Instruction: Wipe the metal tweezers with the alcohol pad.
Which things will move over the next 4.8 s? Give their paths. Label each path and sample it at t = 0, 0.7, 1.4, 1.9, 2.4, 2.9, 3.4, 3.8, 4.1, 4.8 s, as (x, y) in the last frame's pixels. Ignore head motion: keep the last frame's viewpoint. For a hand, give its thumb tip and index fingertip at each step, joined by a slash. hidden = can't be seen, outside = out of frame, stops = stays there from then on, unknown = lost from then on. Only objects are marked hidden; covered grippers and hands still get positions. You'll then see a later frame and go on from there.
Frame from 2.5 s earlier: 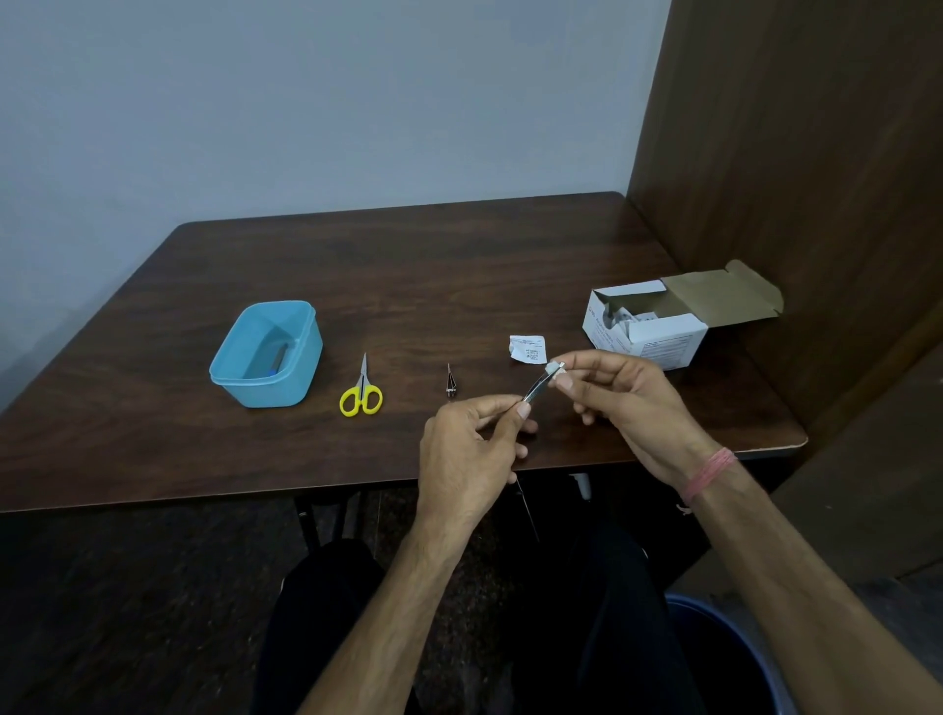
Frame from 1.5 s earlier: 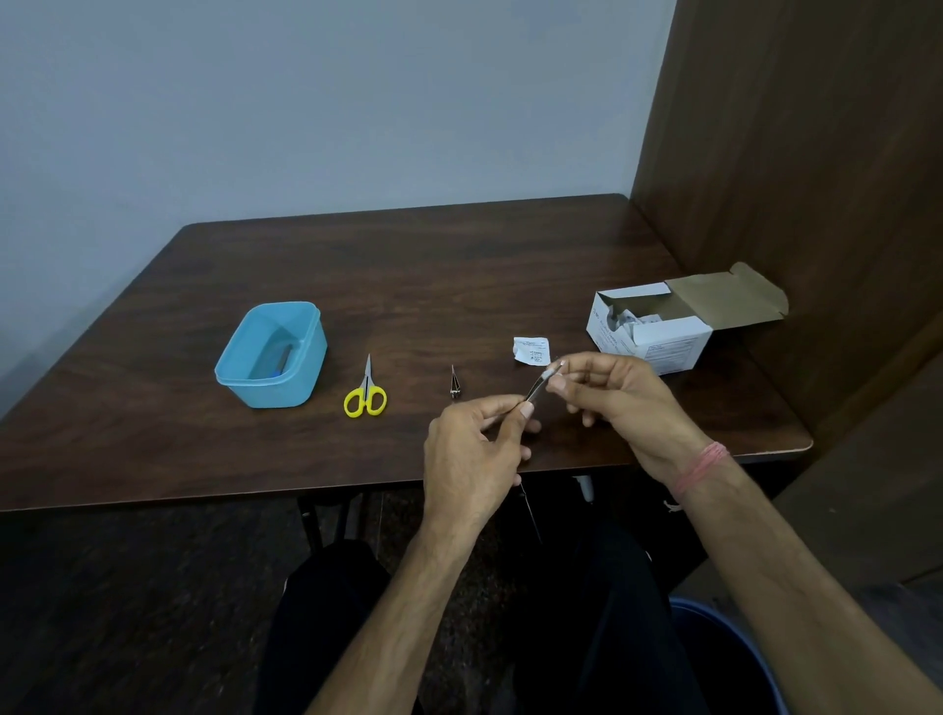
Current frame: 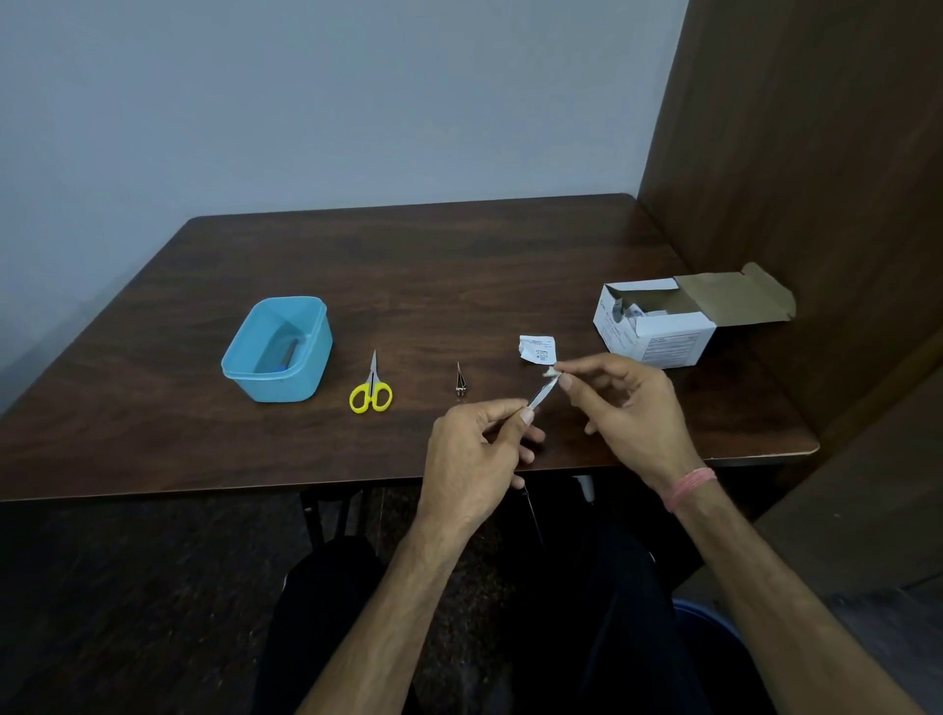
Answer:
metal tweezers: (541, 397) (551, 402) (553, 410) (546, 405) (558, 405) (559, 399) (532, 387) (538, 394) stops
small white alcohol pad: (551, 373) (558, 390) (567, 406) (560, 403) (550, 414) (550, 403) (564, 374) (542, 400) (539, 397) (534, 402)
left hand: (521, 409)/(532, 404) (523, 415)/(537, 412) (522, 413)/(541, 420) (523, 404)/(536, 415) (532, 409)/(547, 417) (527, 401)/(542, 416) (508, 395)/(528, 413) (515, 404)/(534, 413) (519, 411)/(544, 405) (521, 416)/(545, 405)
right hand: (564, 382)/(560, 371) (562, 397)/(554, 384) (554, 419)/(563, 375) (549, 420)/(559, 406) (546, 428)/(545, 407) (545, 413)/(547, 402) (570, 378)/(569, 372) (546, 404)/(551, 397) (542, 403)/(548, 396) (539, 408)/(544, 403)

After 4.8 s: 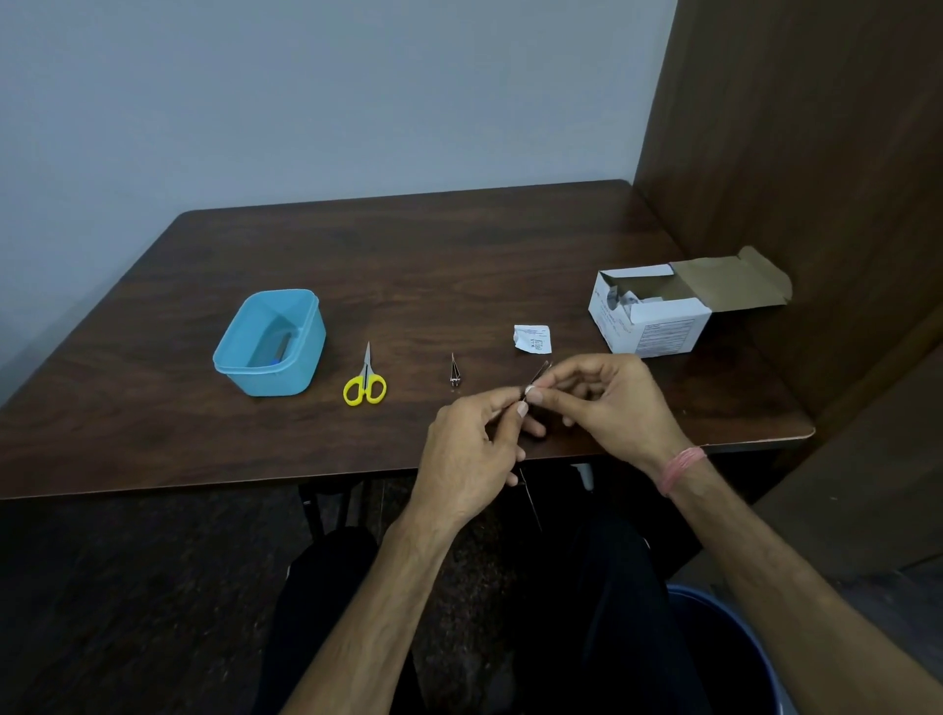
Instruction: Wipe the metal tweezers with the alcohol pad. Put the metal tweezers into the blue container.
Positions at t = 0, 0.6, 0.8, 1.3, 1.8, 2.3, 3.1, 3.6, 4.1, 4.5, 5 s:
metal tweezers: (533, 386) (535, 384) (532, 390) (545, 386) (548, 381) (551, 377) (480, 341) (246, 321) (286, 340) (279, 348) (279, 348)
small white alcohol pad: (529, 391) (529, 398) (544, 370) (556, 361) (580, 351) (540, 393) (558, 361) (474, 369) (482, 375) (484, 372) (481, 381)
left hand: (515, 405)/(540, 393) (514, 405)/(542, 396) (517, 405)/(540, 389) (518, 403)/(534, 395) (519, 398)/(534, 408) (522, 398)/(532, 410) (459, 367)/(461, 361) (229, 330)/(231, 326) (270, 341)/(267, 335) (365, 355)/(341, 373) (380, 383)/(361, 393)
right hand: (533, 396)/(539, 391) (532, 402)/(540, 398) (545, 374)/(554, 372) (568, 360)/(561, 359) (587, 352)/(580, 348) (552, 389)/(538, 383) (569, 360)/(561, 353) (486, 366)/(477, 365) (490, 372)/(481, 371) (491, 369)/(482, 361) (492, 377)/(476, 373)

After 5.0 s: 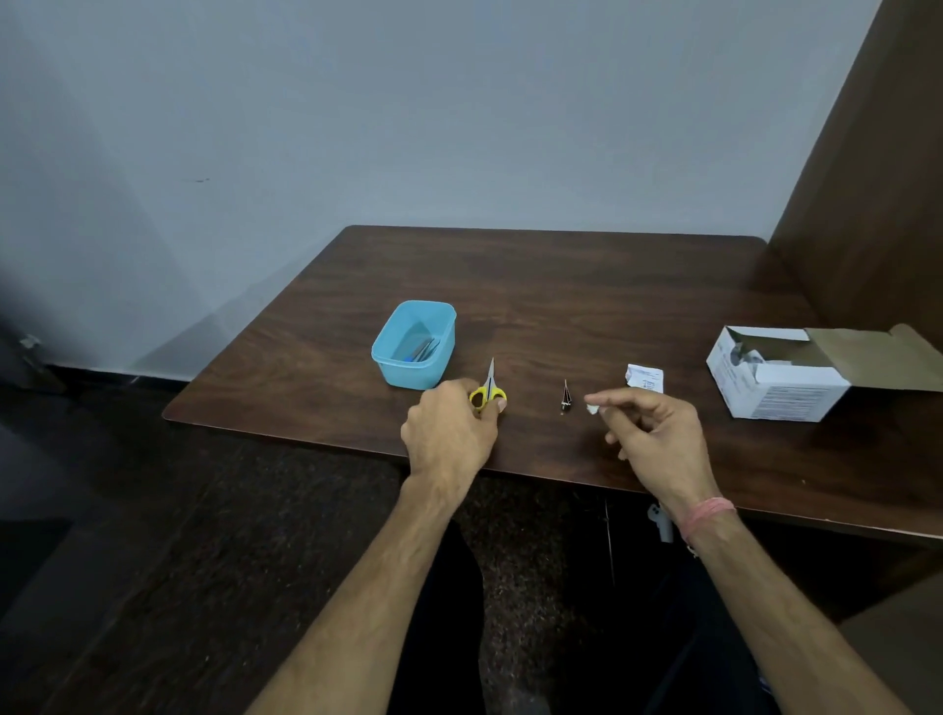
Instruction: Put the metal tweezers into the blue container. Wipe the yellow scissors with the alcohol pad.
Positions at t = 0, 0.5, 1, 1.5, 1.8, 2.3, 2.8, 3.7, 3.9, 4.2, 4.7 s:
small white alcohol pad: (594, 408) (594, 414) (594, 420) (594, 425) (593, 406) (564, 394) (573, 393) (559, 401) (567, 394) (556, 401) hidden
yellow-handled scissors: (488, 391) (514, 395) (574, 390) (538, 395) (545, 408) (545, 413) (547, 422) stops
left hand: (500, 393)/(481, 399) (523, 396)/(504, 402) (568, 391)/(580, 396) (543, 395)/(545, 397) (552, 406)/(550, 407) (551, 411)/(551, 411) (553, 420)/(555, 417) (551, 420)/(553, 417) (551, 420)/(554, 417) (552, 422)/(551, 418) (552, 427)/(548, 427)
right hand: (605, 407)/(591, 400) (583, 421)/(583, 423) (588, 416)/(590, 427) (588, 433)/(588, 422) (591, 416)/(592, 396) (575, 397)/(568, 390) (583, 393)/(581, 390) (569, 409)/(566, 403) (575, 404)/(572, 399) (567, 408)/(564, 403) (543, 414)/(539, 407)

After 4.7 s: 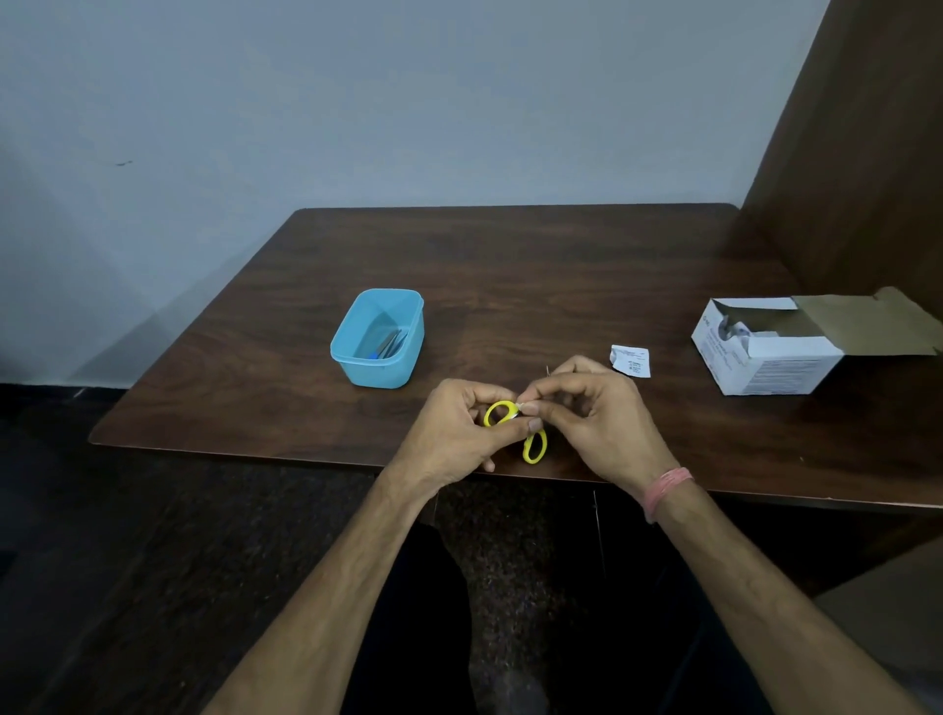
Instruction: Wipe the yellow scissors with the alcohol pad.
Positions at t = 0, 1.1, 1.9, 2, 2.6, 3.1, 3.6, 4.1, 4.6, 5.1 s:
small white alcohol pad: hidden (548, 393) (540, 399) (543, 397) (538, 410) (533, 413) (534, 412) (534, 414) (536, 413) hidden
left hand: (537, 421)/(533, 421) (537, 420)/(537, 413) (537, 420)/(539, 413) (537, 420)/(539, 413) (537, 420)/(537, 411) (535, 431)/(532, 408) (531, 428)/(529, 399) (531, 428)/(527, 397) (529, 427)/(527, 395) (525, 424)/(522, 390)
right hand: (526, 408)/(521, 401) (560, 397)/(556, 395) (552, 404)/(548, 400) (552, 403)/(549, 401) (549, 416)/(548, 415) (547, 419)/(543, 418) stops

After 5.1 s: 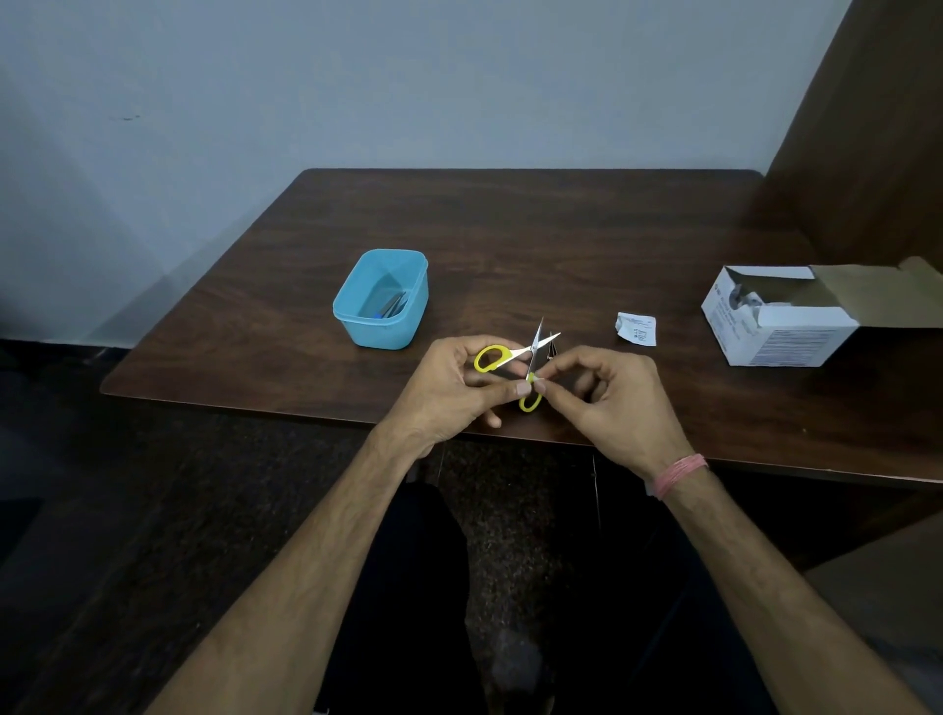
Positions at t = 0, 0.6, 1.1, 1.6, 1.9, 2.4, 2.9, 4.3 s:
left hand: (525, 387)/(523, 353) (524, 385)/(520, 354) (522, 380)/(518, 350) (522, 380)/(517, 350) (523, 377)/(519, 352) (521, 348)/(523, 357) (525, 360)/(516, 347) (523, 364)/(519, 362)
right hand: (541, 385)/(544, 381) (540, 381)/(543, 377) (527, 410)/(531, 409) (534, 391)/(536, 387) (539, 380)/(540, 378) (533, 386)/(528, 384) (537, 383)/(536, 382) (538, 392)/(534, 385)

